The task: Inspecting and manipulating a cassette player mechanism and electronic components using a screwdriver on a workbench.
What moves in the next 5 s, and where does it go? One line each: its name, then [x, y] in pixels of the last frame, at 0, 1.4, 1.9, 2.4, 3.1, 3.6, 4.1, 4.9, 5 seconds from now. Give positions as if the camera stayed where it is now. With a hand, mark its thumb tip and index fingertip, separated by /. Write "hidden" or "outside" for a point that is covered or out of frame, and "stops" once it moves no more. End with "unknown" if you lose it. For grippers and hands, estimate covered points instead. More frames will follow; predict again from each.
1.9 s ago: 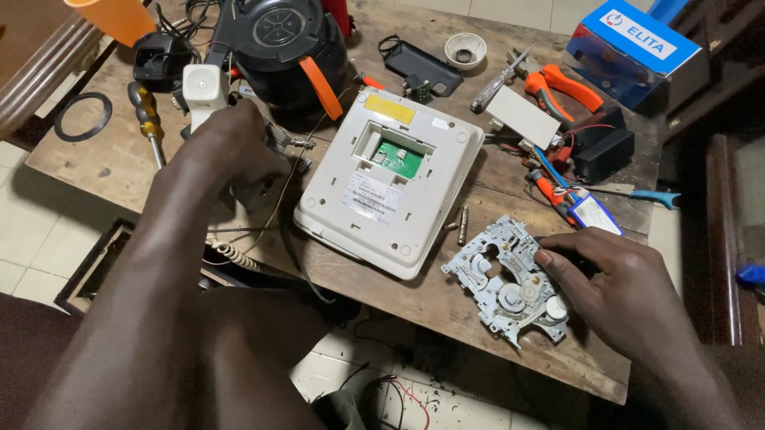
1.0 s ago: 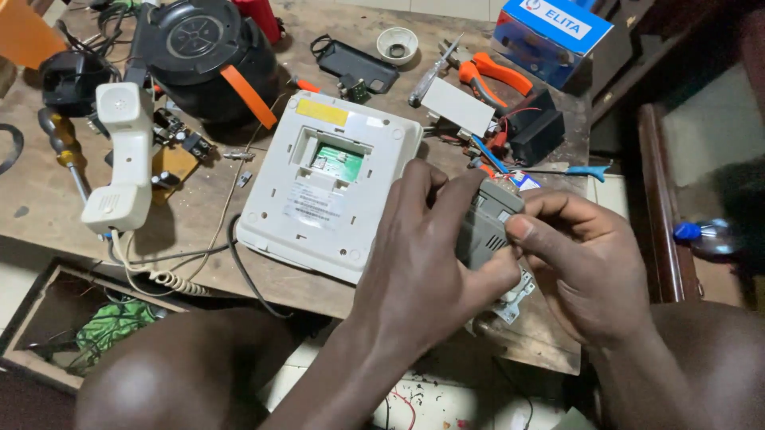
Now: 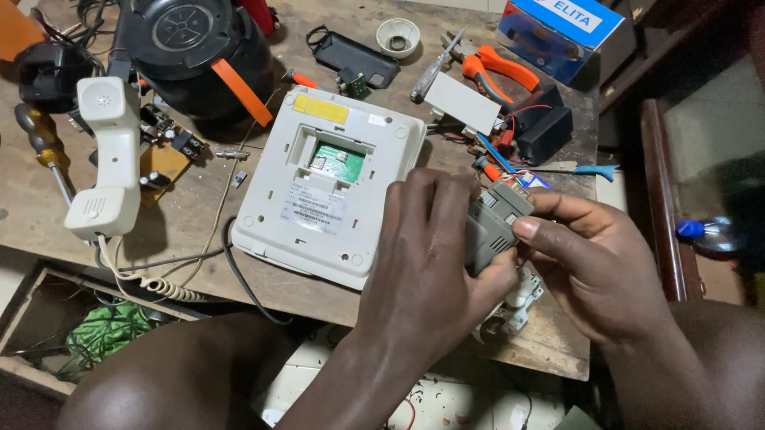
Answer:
gray VGA converter box: [490, 229] [515, 210] [510, 230] [427, 195] [395, 191] [407, 200] [482, 217] [545, 203] [550, 213]
left hand: [504, 256]/[480, 183] [525, 257]/[486, 156] [562, 306]/[510, 183] [364, 166]/[430, 146] [322, 170]/[383, 153] [357, 164]/[387, 170] [420, 171]/[442, 208] [471, 205]/[509, 248] [488, 228]/[483, 272]
right hand: [528, 230]/[510, 209] [588, 197]/[555, 212] [551, 206]/[506, 205] [577, 245]/[569, 237] [427, 318]/[430, 304] [448, 314]/[463, 307] [542, 239]/[564, 206] [542, 228]/[557, 183] [571, 213]/[560, 167]

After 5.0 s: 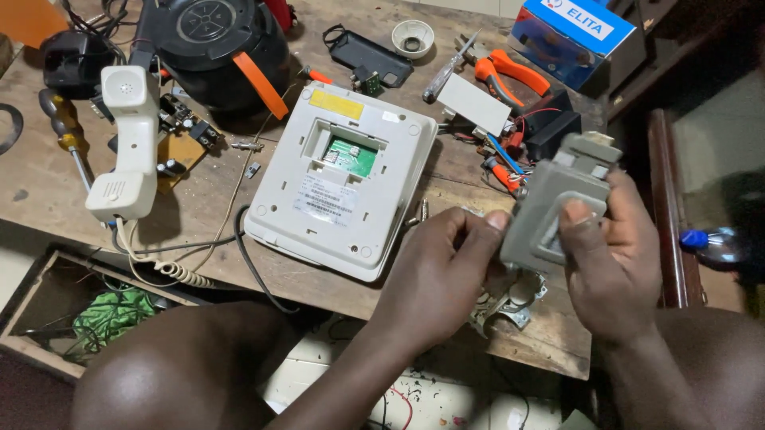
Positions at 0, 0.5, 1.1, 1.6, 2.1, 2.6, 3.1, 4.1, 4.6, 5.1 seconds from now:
gray VGA converter box: [557, 209] [544, 232] [591, 216] [583, 230] [581, 219] [585, 215] [585, 190] [604, 190] [615, 219] [649, 236]
left hand: [496, 221]/[489, 264] [500, 216]/[500, 196] [525, 240]/[527, 236] [530, 266]/[526, 263] [506, 248]/[507, 245] [509, 237]/[517, 223] [481, 207]/[482, 190] [228, 110]/[224, 107] [353, 361]/[355, 363] [359, 360]/[355, 363]
right hand: [577, 208]/[568, 165] [553, 231]/[531, 170] [614, 182]/[592, 173] [604, 188]/[590, 188] [600, 197]/[596, 172] [554, 240]/[627, 189] [595, 195]/[617, 183] [639, 189]/[631, 174] [682, 181]/[641, 181] [724, 192]/[663, 194]

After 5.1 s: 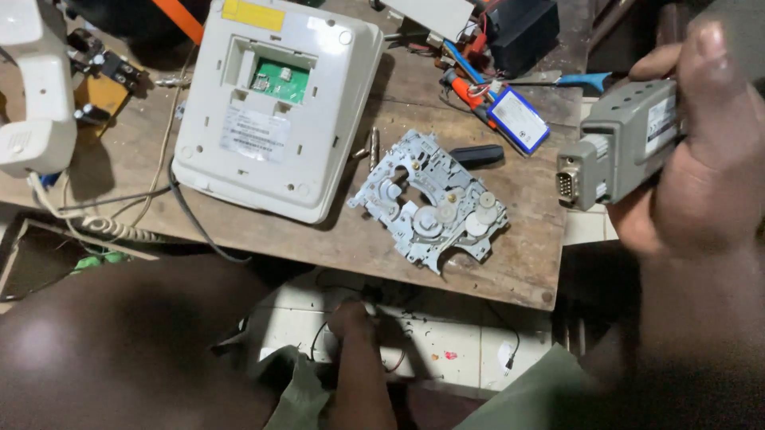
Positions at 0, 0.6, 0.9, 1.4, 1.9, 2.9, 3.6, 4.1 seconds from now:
gray VGA converter box: [626, 140] [595, 125] [605, 123] [637, 131] [658, 104] [573, 109] [510, 138] [491, 142]
black VGA cable plug: hidden hidden hidden hidden hidden hidden [368, 211] [353, 203]
left hand: [357, 310]/[355, 312] [377, 311]/[381, 318] [365, 304]/[365, 295] [335, 296]/[334, 289] [377, 291]/[372, 284] [422, 324]/[407, 319] [367, 234]/[387, 186] [360, 212]/[378, 178]
right hand: [726, 61]/[648, 83] [663, 41]/[609, 67] [695, 25]/[627, 62] [748, 37]/[652, 77] [759, 14]/[683, 49] [619, 58]/[605, 44] [550, 125]/[529, 98] [520, 119]/[505, 100]

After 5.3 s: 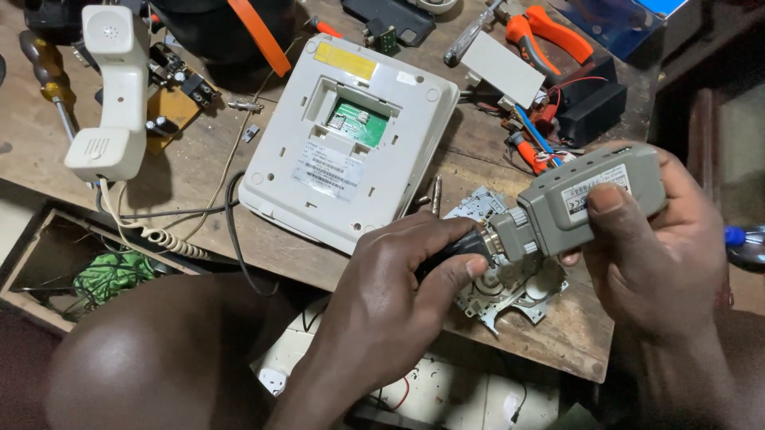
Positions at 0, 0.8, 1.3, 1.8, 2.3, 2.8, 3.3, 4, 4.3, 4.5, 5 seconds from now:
gray VGA converter box: [586, 201] [582, 197] [595, 197] [622, 210] [598, 218] [587, 215] [594, 216] [588, 207] [599, 213] [614, 221] [620, 220]
black VGA cable plug: [461, 248] [462, 246] [464, 247] [478, 273] [490, 276] [483, 268] [481, 264] [469, 254] [468, 257] [479, 262] [477, 263]
left hand: [476, 261]/[479, 239] [470, 261]/[483, 231] [483, 259]/[485, 233] [464, 293]/[498, 272] [489, 306]/[514, 271] [478, 293]/[510, 250] [481, 286]/[492, 248] [468, 273]/[479, 233] [467, 276]/[479, 238] [476, 285]/[491, 245] [474, 283]/[487, 245]
right hand: [603, 194]/[601, 160] [602, 193]/[604, 158] [621, 190]/[612, 159] [692, 194]/[612, 160] [654, 186]/[581, 144] [633, 192]/[593, 138] [617, 209]/[618, 135] [598, 226]/[636, 135] [607, 249]/[631, 151] [612, 272]/[626, 187] [628, 245]/[638, 167]

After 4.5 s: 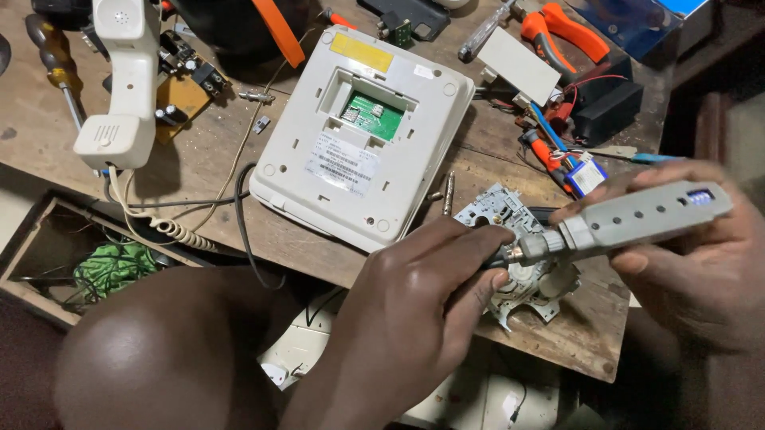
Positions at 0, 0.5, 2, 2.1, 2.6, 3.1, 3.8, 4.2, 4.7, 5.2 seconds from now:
gray VGA converter box: [631, 219] [636, 217] [630, 216] [630, 216] [613, 224] [610, 226] [613, 226] [603, 223] [607, 224] [640, 205]
left hand: [493, 280]/[509, 240] [491, 279]/[505, 240] [503, 284]/[534, 248] [508, 281]/[514, 203] [509, 284]/[509, 238] [503, 280]/[505, 237] [495, 273]/[503, 233] [494, 272]/[502, 229] [498, 272]/[507, 232] [498, 265]/[506, 221]
right hand: [628, 270]/[645, 183] [644, 243]/[655, 164] [739, 179]/[653, 211] [739, 180]/[655, 212] [678, 182]/[639, 214] [658, 177]/[632, 217] [601, 212]/[626, 194] [592, 202]/[610, 197] [594, 210]/[621, 194] outside/[670, 175]

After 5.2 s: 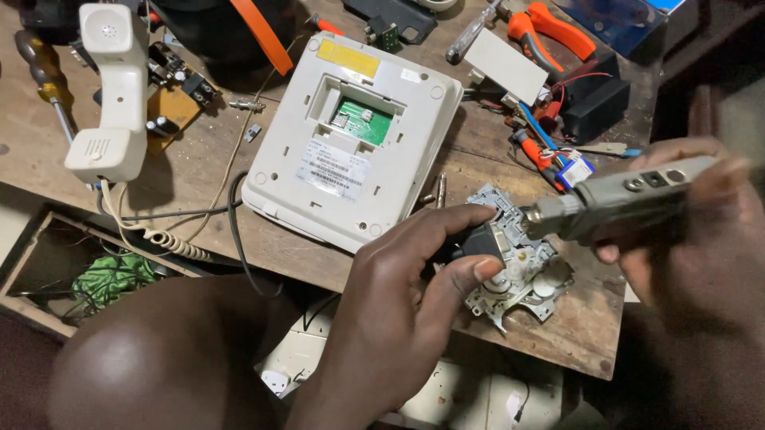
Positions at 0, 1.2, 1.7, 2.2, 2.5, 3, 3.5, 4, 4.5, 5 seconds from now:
gray VGA converter box: [624, 199] [608, 235] [591, 239] [592, 243] [593, 243] [608, 247] [607, 252] [614, 252] [604, 253] [631, 217]
black VGA cable plug: [480, 245] [473, 244] [475, 257] [469, 261] [469, 257] [484, 263] [483, 267] [482, 262] [476, 264] [448, 271]
left hand: [482, 264]/[489, 219] [470, 257]/[487, 220] [474, 277]/[494, 234] [474, 286]/[482, 256] [475, 280]/[483, 246] [481, 287]/[499, 247] [479, 290]/[499, 244] [483, 286]/[502, 245] [485, 289]/[492, 251] [461, 295]/[466, 248]
right hand: [753, 172]/[654, 169] [626, 288]/[659, 215] [583, 287]/[591, 170] [574, 287]/[596, 211] [571, 281]/[602, 210] [585, 284]/[627, 212] [578, 289]/[622, 217] [581, 289]/[631, 216] [582, 293]/[619, 221] [624, 226]/[653, 184]

